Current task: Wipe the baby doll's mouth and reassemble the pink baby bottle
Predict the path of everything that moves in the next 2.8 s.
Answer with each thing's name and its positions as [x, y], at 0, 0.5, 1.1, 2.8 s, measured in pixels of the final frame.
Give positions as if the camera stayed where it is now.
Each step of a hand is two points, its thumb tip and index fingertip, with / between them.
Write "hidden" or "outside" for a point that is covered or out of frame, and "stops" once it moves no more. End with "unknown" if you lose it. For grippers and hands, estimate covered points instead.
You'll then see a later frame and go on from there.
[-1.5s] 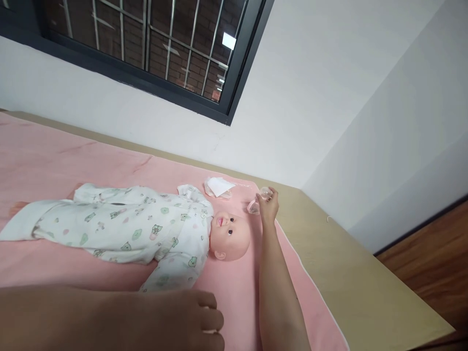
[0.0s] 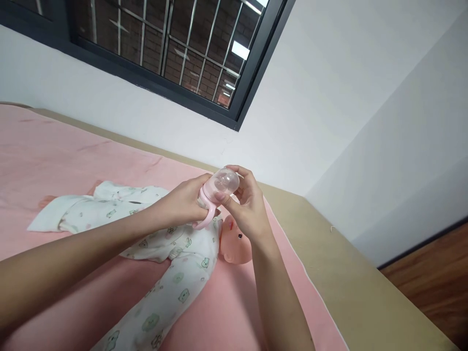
pink baby bottle: [208, 199] [209, 200] [191, 167] [175, 177]
clear bottle cap: [227, 181] [230, 181] [260, 207] hidden
left hand: [216, 211]/[222, 194] [210, 211]/[222, 195] [204, 182]/[198, 164] [176, 168]/[171, 160]
right hand: [213, 190]/[226, 168] [220, 190]/[228, 170] [252, 207]/[258, 197] [260, 206]/[262, 200]

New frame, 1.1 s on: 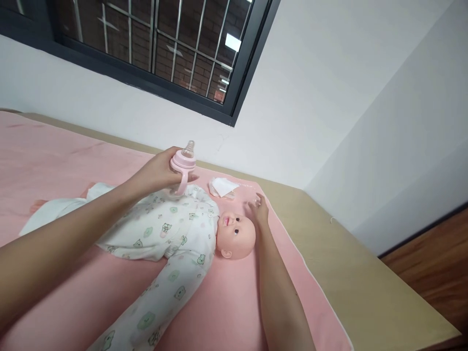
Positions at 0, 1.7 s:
pink baby bottle: [183, 164] [170, 176]
left hand: [196, 179]/[190, 160] [171, 167]/[165, 158]

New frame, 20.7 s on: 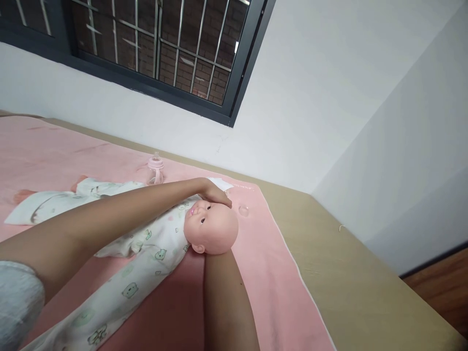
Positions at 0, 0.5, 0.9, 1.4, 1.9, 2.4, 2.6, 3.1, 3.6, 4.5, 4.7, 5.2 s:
white tissue: [222, 184] [222, 184] [222, 184] [222, 184] [213, 186] [204, 188] [191, 183] [143, 173] [115, 159] [164, 191] [169, 196] [170, 200]
cotton swab: [217, 204] [218, 208] [219, 211] [194, 182] [178, 175] hidden hidden hidden hidden hidden hidden hidden
left hand: [228, 210]/[218, 206] [226, 213]/[222, 218] [229, 214]/[225, 219] [198, 177]/[198, 182] [187, 169]/[188, 174] [188, 168]/[191, 173] [193, 172]/[200, 167] [194, 184]/[194, 184] [194, 175]/[197, 173] [193, 199]/[200, 207] [196, 203]/[205, 210] [192, 208]/[202, 212]

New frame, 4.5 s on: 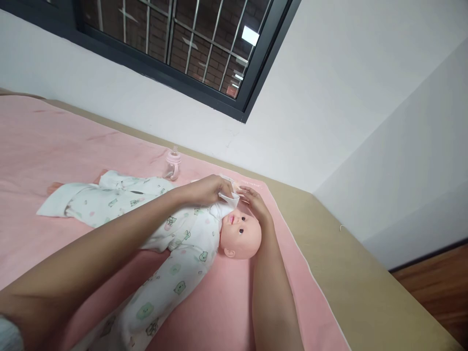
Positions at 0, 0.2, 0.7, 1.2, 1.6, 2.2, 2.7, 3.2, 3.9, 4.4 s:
white tissue: [227, 202] [226, 206] [221, 207] [219, 209] [220, 214] [221, 217] [228, 210] [227, 210] [225, 214] [223, 204]
left hand: [221, 200]/[228, 208] [223, 203]/[232, 210] [217, 208]/[228, 212] [214, 208]/[226, 215] [216, 212]/[228, 221] [217, 214]/[229, 226] [224, 206]/[235, 209] [224, 210]/[235, 212] [219, 213]/[233, 220] [225, 210]/[230, 210]

